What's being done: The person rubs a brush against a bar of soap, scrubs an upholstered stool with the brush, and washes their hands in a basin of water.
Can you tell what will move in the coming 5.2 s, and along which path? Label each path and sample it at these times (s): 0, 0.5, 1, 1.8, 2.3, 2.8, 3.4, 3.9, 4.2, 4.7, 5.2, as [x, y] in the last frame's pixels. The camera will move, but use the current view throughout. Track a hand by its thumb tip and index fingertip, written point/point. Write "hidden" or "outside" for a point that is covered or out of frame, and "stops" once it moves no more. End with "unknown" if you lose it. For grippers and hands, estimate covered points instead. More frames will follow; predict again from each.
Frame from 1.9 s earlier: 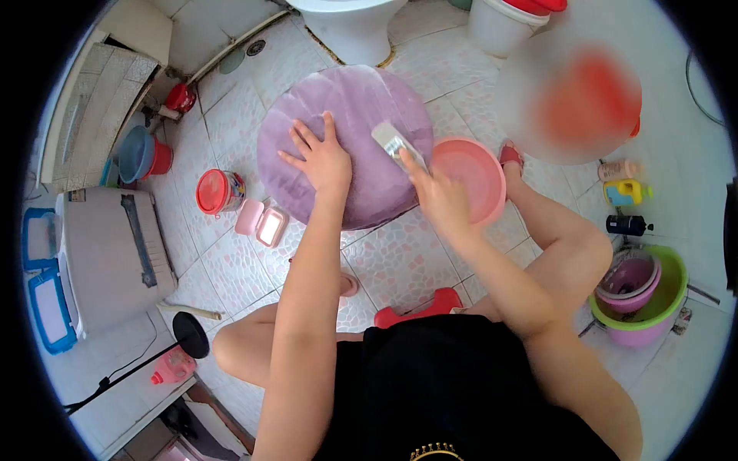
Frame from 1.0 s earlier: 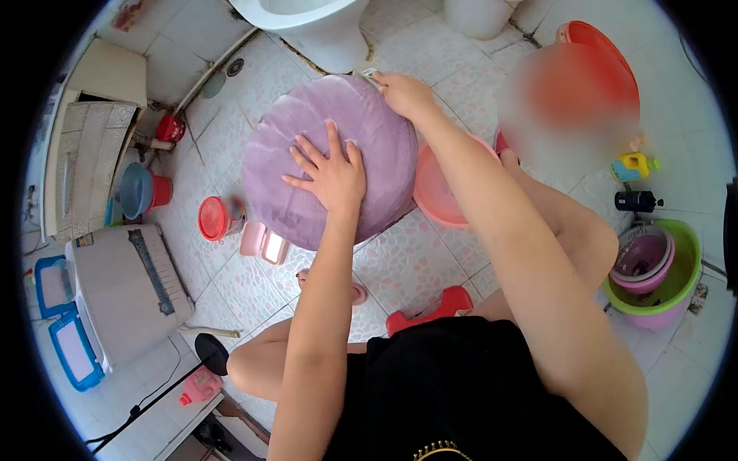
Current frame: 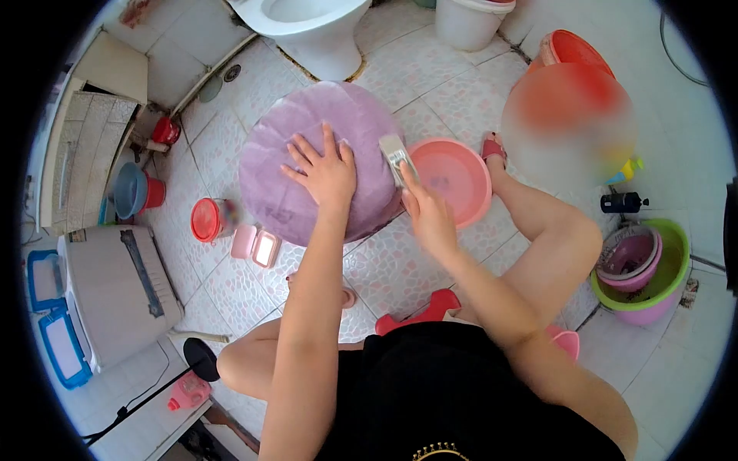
white scrub brush with handle: [402, 168] [333, 77] [349, 142] [355, 161] [360, 160] [316, 124] [331, 186] [302, 97] [251, 145] [284, 101] [251, 144]
left hand: [343, 145]/[324, 125] [342, 145]/[325, 123] [326, 137]/[305, 120] [318, 219]/[298, 196] [322, 163]/[306, 141] [342, 235]/[327, 205] stops
right hand: [407, 195]/[406, 162] [343, 89]/[336, 77] [375, 169]/[351, 142] [378, 182]/[363, 157] [377, 186]/[365, 160] [325, 142]/[317, 122] [362, 197]/[333, 185] [315, 105]/[303, 89] [263, 156]/[250, 144] [296, 104]/[287, 94] [267, 157]/[254, 144]

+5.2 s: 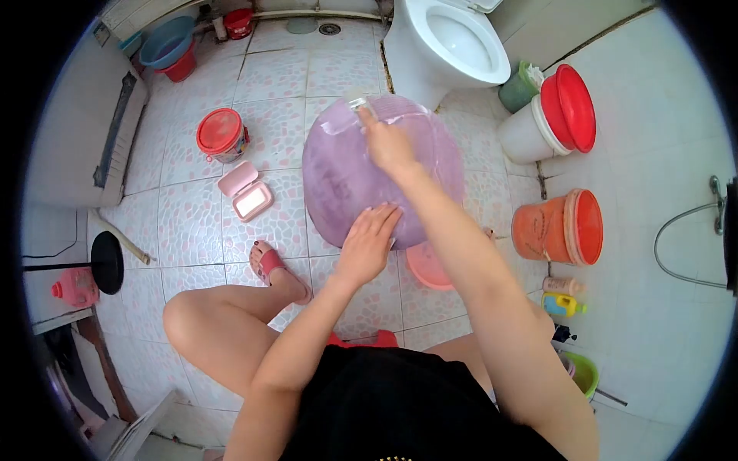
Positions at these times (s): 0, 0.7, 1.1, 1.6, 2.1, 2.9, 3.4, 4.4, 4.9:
white scrub brush with handle: [361, 108] [369, 222] [362, 229] [307, 183] [285, 127] [352, 240] [298, 186] [349, 223] [295, 173]
left hand: [391, 240]/[399, 210] [373, 258]/[377, 256] [317, 202]/[308, 186] [306, 190]/[298, 177] [310, 195]/[302, 175] stops
right hand: [366, 130]/[361, 110] [393, 251]/[374, 225] [382, 258]/[367, 231] [328, 207]/[312, 182] [296, 141]/[289, 123] [370, 268]/[354, 243] [320, 212]/[303, 185] [365, 251]/[351, 226] [314, 198]/[300, 170]

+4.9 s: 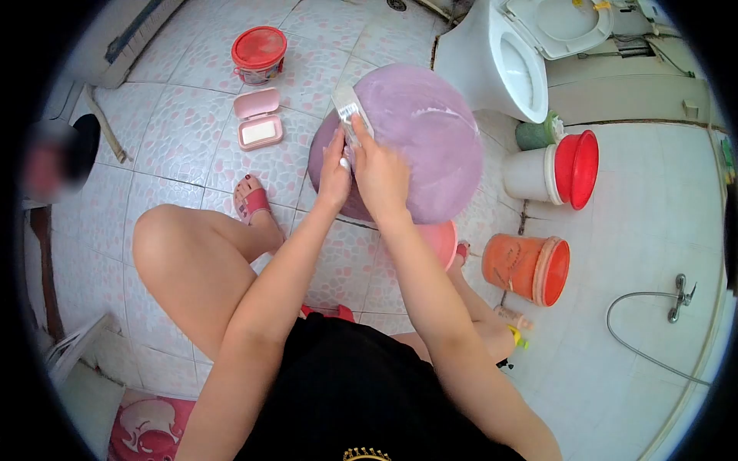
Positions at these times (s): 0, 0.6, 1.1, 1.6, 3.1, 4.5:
white scrub brush with handle: [352, 116] [403, 219] [369, 116] [385, 152] [392, 132] [383, 116]
left hand: [348, 149]/[344, 122] [351, 157]/[346, 125] [359, 168]/[345, 137] [351, 168]/[350, 136] [358, 156]/[357, 111] [370, 148]/[352, 112]
right hand: [360, 149]/[358, 116] [405, 252]/[408, 224] [379, 149]/[376, 121] [389, 192]/[391, 157] [390, 169]/[396, 139] [385, 150]/[386, 119]

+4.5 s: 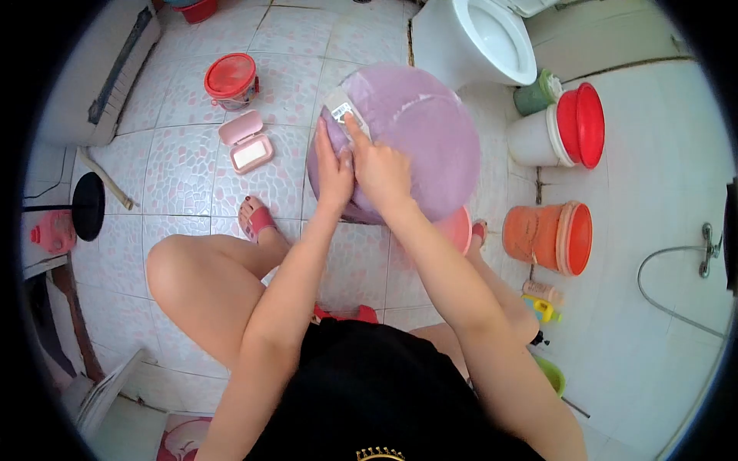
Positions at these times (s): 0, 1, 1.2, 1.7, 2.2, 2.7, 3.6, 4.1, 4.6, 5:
white scrub brush with handle: [347, 116] [448, 206] [431, 214] [480, 192] [474, 205] [464, 216] [484, 186] [469, 206] [482, 125] [473, 178]
left hand: [346, 150]/[320, 119] [399, 178]/[408, 146] [394, 175]/[407, 145] [429, 194]/[448, 168] [440, 194]/[455, 168] [458, 195]/[473, 172] [457, 197]/[470, 168] [453, 196]/[467, 166] [454, 196]/[466, 166] [450, 190]/[462, 154]
right hand: [357, 149]/[350, 119] [435, 230]/[451, 209] [415, 238]/[438, 217] [475, 206]/[486, 194] [463, 221]/[479, 209] [449, 234]/[469, 220] [469, 205]/[484, 189] [453, 231]/[474, 209] [478, 138]/[483, 124] [461, 204]/[475, 182]

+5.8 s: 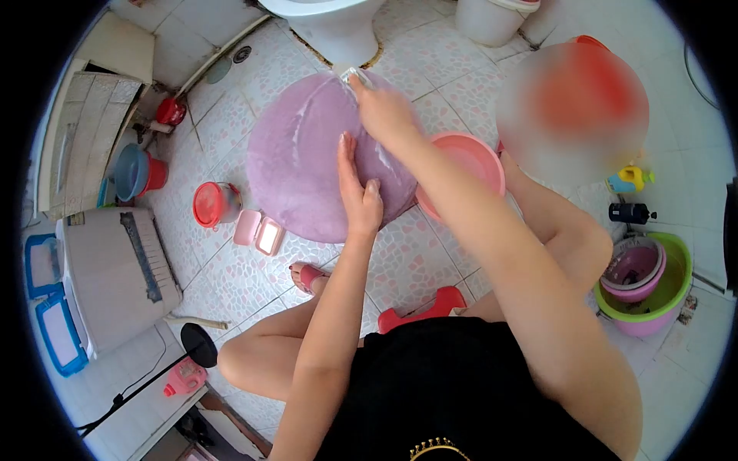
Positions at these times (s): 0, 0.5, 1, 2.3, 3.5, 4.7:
white scrub brush with handle: [353, 81] [364, 107] [365, 173] [349, 197] [306, 167] [270, 127]
left hand: [374, 186]/[344, 135] [354, 172]/[333, 143] [334, 173]/[308, 148] [320, 186]/[298, 163] [305, 194]/[280, 175] [297, 198]/[278, 181]
right hand: [364, 97]/[354, 77] [379, 134]/[368, 106] [388, 208]/[371, 170] [371, 229]/[356, 198] [327, 193]/[309, 167] [284, 143]/[273, 124]

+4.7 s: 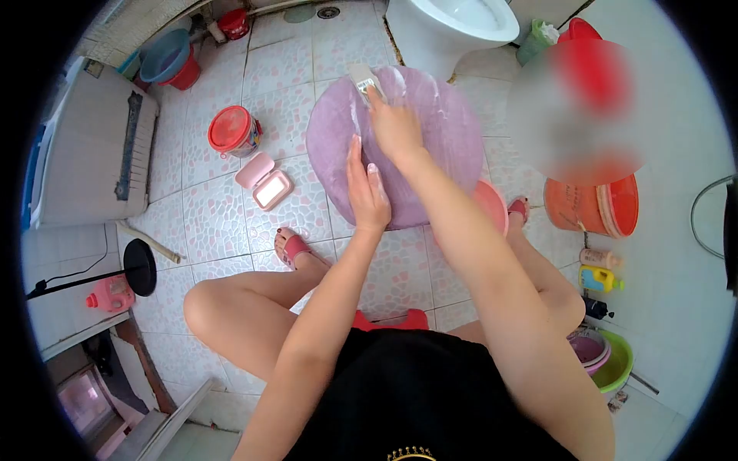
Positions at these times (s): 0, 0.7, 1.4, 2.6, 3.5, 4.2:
white scrub brush with handle: [368, 89] [428, 190] [393, 86] [469, 157] [472, 165] [469, 160]
left hand: [373, 165]/[358, 139] [380, 148]/[364, 118] [377, 145]/[355, 114] [436, 170]/[408, 119] [434, 223]/[454, 213] [427, 195]/[429, 164]
right hand: [372, 110]/[371, 88] [432, 224]/[434, 191] [398, 113]/[394, 90] [469, 164]/[470, 143] stops

